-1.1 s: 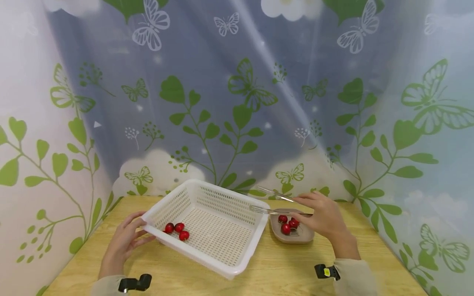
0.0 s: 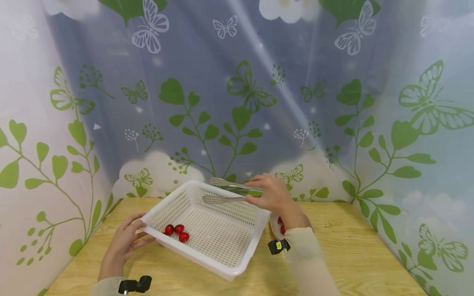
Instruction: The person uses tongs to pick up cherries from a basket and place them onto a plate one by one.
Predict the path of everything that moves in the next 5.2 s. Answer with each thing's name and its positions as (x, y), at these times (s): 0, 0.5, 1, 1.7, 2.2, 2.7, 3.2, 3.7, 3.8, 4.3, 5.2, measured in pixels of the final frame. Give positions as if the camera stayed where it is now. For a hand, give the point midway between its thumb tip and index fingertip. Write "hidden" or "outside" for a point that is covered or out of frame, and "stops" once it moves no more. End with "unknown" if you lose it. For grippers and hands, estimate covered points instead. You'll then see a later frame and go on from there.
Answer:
metal tongs: (234, 192) (216, 194) (202, 203) (188, 213) (183, 221) (184, 225) (185, 225) (186, 228) (186, 227) (185, 217) (213, 200)
red cherry: (168, 232) (168, 232) (168, 232) (168, 232) (168, 232) (168, 232) (168, 232) (168, 229) (168, 229) (165, 224) (187, 201)
right hand: (244, 190) (227, 192) (214, 198) (200, 208) (196, 216) (196, 220) (197, 219) (197, 221) (198, 220) (198, 211) (225, 198)

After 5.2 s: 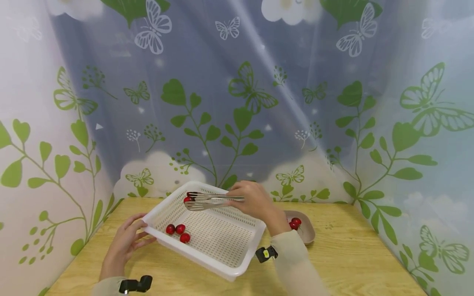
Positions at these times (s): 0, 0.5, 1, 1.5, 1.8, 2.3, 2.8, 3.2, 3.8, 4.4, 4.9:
metal tongs: (215, 200) (238, 205) (250, 214) (257, 212) (265, 210) (282, 206) (291, 209) (301, 209) (305, 218) (302, 224) (306, 215)
red cherry: (188, 201) (211, 204) (223, 212) (230, 210) (238, 207) (254, 201) (264, 204) (273, 202) (281, 213) (279, 220) (278, 229)
right hand: (227, 199) (249, 205) (261, 213) (267, 213) (274, 211) (290, 207) (299, 209) (307, 209) (310, 217) (307, 223) (310, 215)

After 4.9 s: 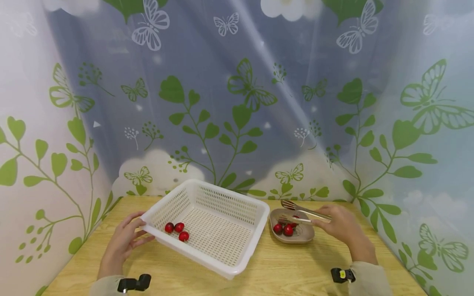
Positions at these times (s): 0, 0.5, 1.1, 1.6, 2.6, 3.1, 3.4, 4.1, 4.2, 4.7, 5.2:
metal tongs: (305, 214) (300, 204) (277, 205) (254, 198) (213, 196) (195, 202) (189, 209) (187, 219) stops
right hand: (309, 214) (307, 206) (286, 206) (265, 197) (225, 192) (208, 196) (202, 202) (198, 212) (198, 213) (198, 221) (199, 217)

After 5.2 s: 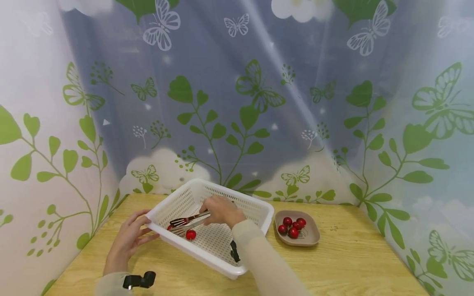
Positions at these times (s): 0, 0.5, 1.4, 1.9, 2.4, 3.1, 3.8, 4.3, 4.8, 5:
metal tongs: (190, 221) (191, 217) (199, 212) (207, 194) (232, 195) (273, 203) (305, 209) (315, 214) (323, 220) (325, 223)
red cherry: (181, 223) (181, 221) (190, 218) (190, 197) (214, 196) (252, 202) (284, 207) (297, 211) (305, 218) (306, 221)
right hand: (204, 217) (205, 212) (212, 207) (219, 193) (242, 196) (280, 205) (307, 211) (321, 215) (327, 221) (328, 224)

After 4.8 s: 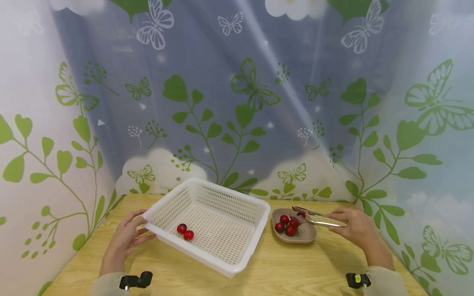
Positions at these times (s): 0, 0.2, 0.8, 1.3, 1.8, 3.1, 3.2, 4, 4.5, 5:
metal tongs: (319, 218) (321, 220) (320, 224) (316, 218) (310, 211) (301, 209) (301, 209) (291, 207) (265, 201) (240, 198)
red cherry: (301, 215) (302, 219) (302, 222) (303, 229) stops
right hand: (323, 219) (324, 222) (324, 226) (318, 219) (311, 212) (301, 210) (301, 209) (289, 207) (268, 200) (246, 197)

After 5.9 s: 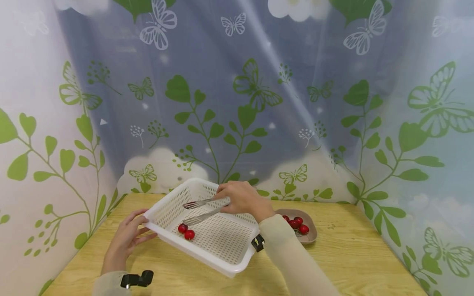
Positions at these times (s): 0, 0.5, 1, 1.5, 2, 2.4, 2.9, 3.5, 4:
metal tongs: (207, 209) (203, 218) (201, 222) (200, 223) (207, 213) (216, 219) (214, 212) (225, 196) (243, 199)
red cherry: (189, 234) (189, 234) (189, 234) (193, 234) (208, 228) (210, 227) (207, 219) (210, 200) (225, 202)
right hand: (218, 203) (214, 211) (212, 214) (212, 215) (218, 206) (227, 209) (226, 204) (235, 194) (250, 198)

